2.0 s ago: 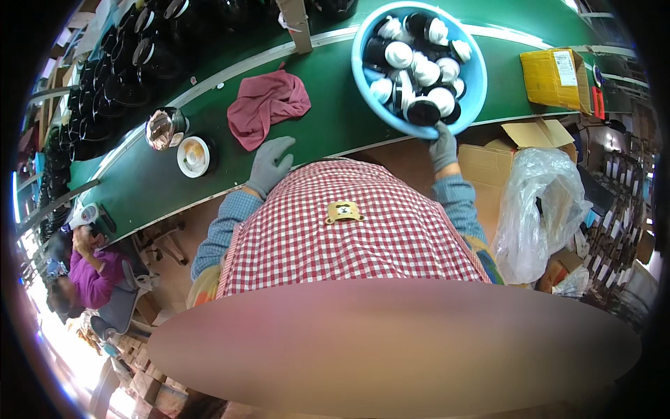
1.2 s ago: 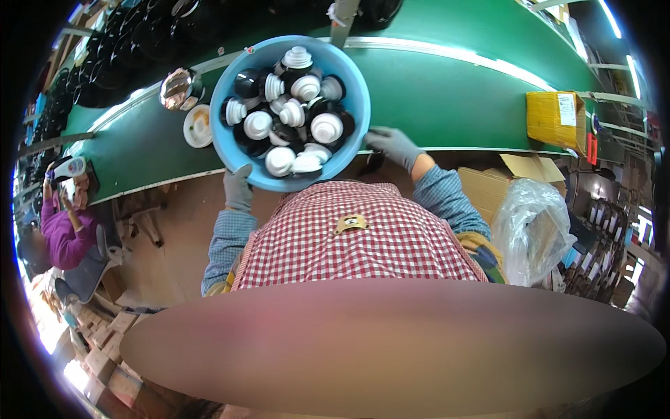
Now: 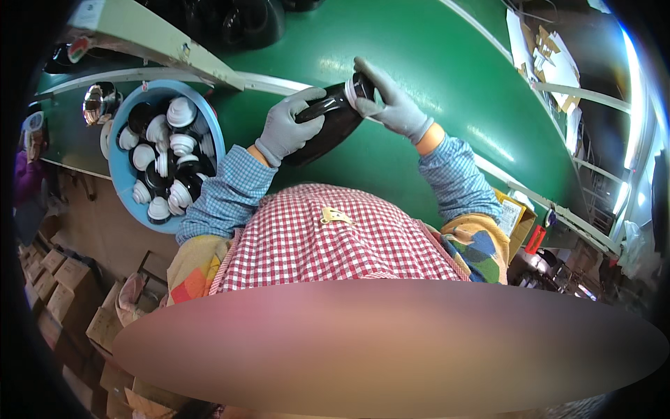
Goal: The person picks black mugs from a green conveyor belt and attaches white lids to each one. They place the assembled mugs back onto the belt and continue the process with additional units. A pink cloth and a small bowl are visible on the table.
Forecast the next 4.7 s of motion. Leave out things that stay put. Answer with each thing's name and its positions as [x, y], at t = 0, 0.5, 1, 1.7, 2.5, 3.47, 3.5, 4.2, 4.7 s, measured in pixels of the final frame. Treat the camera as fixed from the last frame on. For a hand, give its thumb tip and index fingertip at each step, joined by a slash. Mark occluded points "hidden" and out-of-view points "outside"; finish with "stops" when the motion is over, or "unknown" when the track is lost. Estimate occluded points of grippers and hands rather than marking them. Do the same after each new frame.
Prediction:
black jug with handle: [330, 120] [331, 155] [334, 156] [333, 156] [401, 62] [381, 26] stops
left hand: [319, 117]/[319, 91] [320, 155]/[324, 149] [334, 166]/[332, 160] [333, 166]/[332, 155] [376, 80]/[365, 47] [355, 133]/[353, 134] [355, 136]/[353, 138] [356, 150]/[352, 150] [378, 161]/[369, 160]
right hand: [355, 103]/[358, 61] [367, 166]/[349, 129] [369, 149]/[371, 123] [367, 167]/[365, 126] [427, 46]/[445, 29] [375, 122]/[375, 80] [373, 125]/[375, 85] [391, 130]/[396, 98] [385, 126]/[399, 112]

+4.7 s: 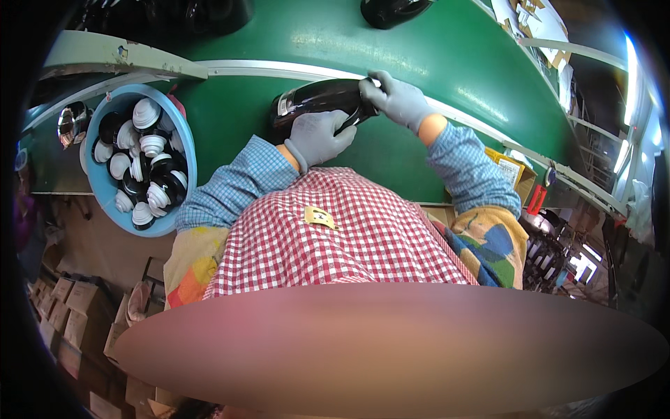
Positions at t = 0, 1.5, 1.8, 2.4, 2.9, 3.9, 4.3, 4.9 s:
black jug with handle: [322, 105] [404, 6] stops
black jug with handle: hidden [304, 85] [305, 86] [308, 88] [310, 91] [449, 46] stops
black jug with handle: hidden hidden hidden hidden hidden [215, 5] [313, 101] [324, 111]
left hand: [354, 129]/[345, 129] [303, 98]/[294, 76] [303, 102]/[295, 89] [316, 103]/[305, 94] [331, 114]/[319, 101] [211, 19]/[205, 23] [296, 107]/[295, 90] [307, 117]/[307, 107]
right hand: [359, 92]/[374, 76] [318, 75]/[339, 46] [350, 64]/[357, 43] [327, 68]/[343, 57] [336, 81]/[352, 69] [394, 38]/[400, 12] [335, 98]/[330, 48] [357, 118]/[336, 74]

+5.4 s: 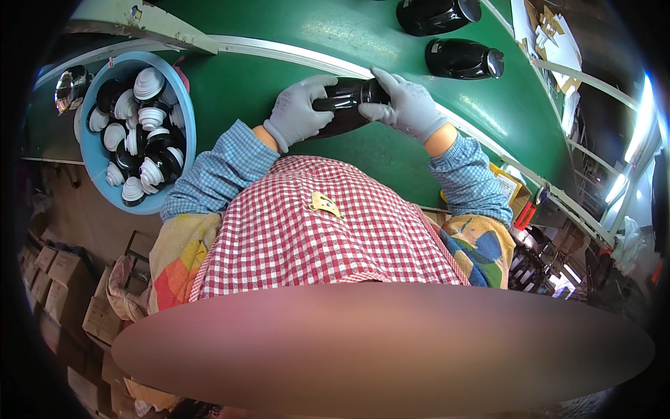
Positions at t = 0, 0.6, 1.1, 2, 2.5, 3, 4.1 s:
black jug with handle: [343, 105] [340, 103] [341, 105] [395, 20] [416, 26] stops
black jug with handle: hidden hidden hidden outside outside [334, 97] [339, 95]
left hand: [329, 112]/[326, 101] [324, 111]/[321, 102] [328, 111]/[329, 86] outside outside [315, 112]/[314, 95] [329, 101]/[328, 79]
right hand: [363, 114]/[367, 73] [385, 96]/[396, 72] [362, 115]/[367, 68] [422, 15]/outside [365, 10]/outside [363, 112]/[349, 60] [363, 99]/[365, 62]

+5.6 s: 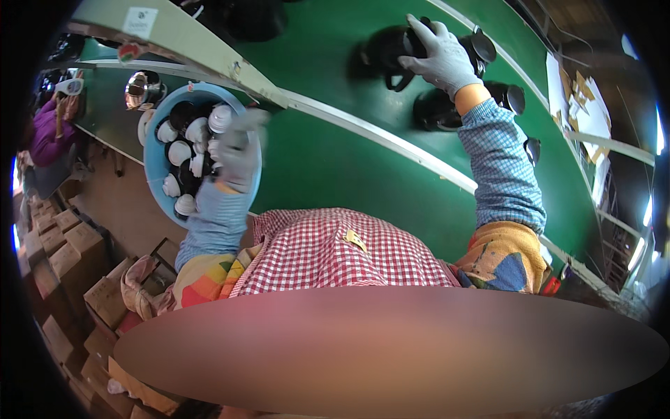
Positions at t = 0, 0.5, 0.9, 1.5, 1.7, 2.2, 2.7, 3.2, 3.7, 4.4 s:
black jug with handle: [393, 53] [413, 46] stops
black jug with handle: hidden hidden [251, 18] [196, 167] [360, 228] [389, 217] [391, 218] [400, 216] [407, 234] [405, 236]
left hand: [257, 126]/[260, 118] [248, 19]/[216, 14] [228, 25]/[224, 23] [193, 165]/[186, 135] [283, 183]/[289, 153] [350, 165]/[356, 156] [354, 170]/[362, 161] [367, 191]/[376, 170] [379, 213]/[385, 194] [382, 214]/[381, 199]
right hand: [403, 58]/[410, 16] [408, 97]/[406, 69] [407, 137]/[404, 109] [382, 196]/[384, 151] [357, 241]/[365, 170] [382, 216]/[390, 173] [377, 214]/[386, 181] [425, 216]/[444, 189] [405, 230]/[417, 191] [422, 237]/[423, 199]

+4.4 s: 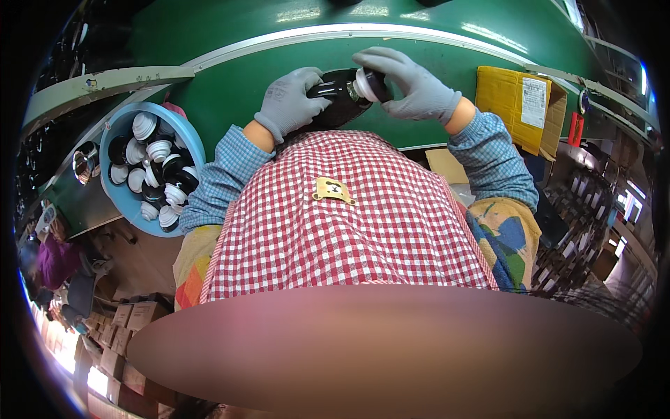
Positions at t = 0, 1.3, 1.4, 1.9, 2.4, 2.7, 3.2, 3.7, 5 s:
blue plastic basin of lids: [153, 169] [153, 169] [153, 169] [153, 169] [153, 169] [153, 169] [153, 169] [153, 169] [108, 242]
black jug with handle: [335, 97] [343, 95] [342, 95] [347, 101] [336, 99] [309, 70] outside stops
left hand: [328, 102]/[319, 89] [332, 103]/[325, 89] [331, 103]/[324, 89] [333, 112]/[325, 98] [336, 118]/[332, 104] [279, 91]/[271, 76] outside [165, 173]/[152, 168] [135, 254]/[135, 250]
right hand: [386, 100]/[355, 59] [378, 80]/[383, 57] [381, 73]/[385, 46] [351, 106]/[362, 64] [345, 94]/[358, 77] [380, 67]/[378, 45] [367, 87]/[359, 71] [335, 98]/[326, 84] [268, 122]/[268, 107]

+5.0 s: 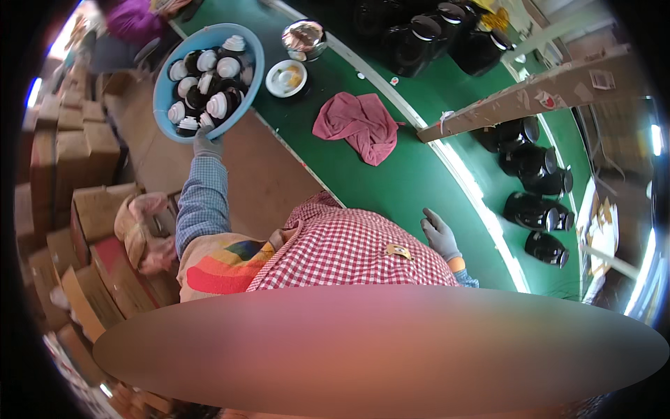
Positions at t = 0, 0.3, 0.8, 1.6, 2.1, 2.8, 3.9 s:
blue plastic basin of lids: [208, 83] [230, 46] [235, 39] stops
black jug with handle: [411, 46] [411, 46] [411, 46] [425, 54] [421, 54] [422, 52] [506, 190]
left hand: [207, 125]/[207, 121] [217, 79]/[221, 77] [373, 65]/[371, 49] [417, 66]/[417, 51] [413, 68]/[413, 54] [414, 67]/[414, 53] [346, 130]/[350, 115]
right hand: [422, 222]/[424, 212] [454, 198]/[459, 191] [469, 64]/[475, 49] [442, 59]/[423, 30] [424, 56]/[437, 36] [431, 57]/[424, 25] [522, 188]/[537, 183]

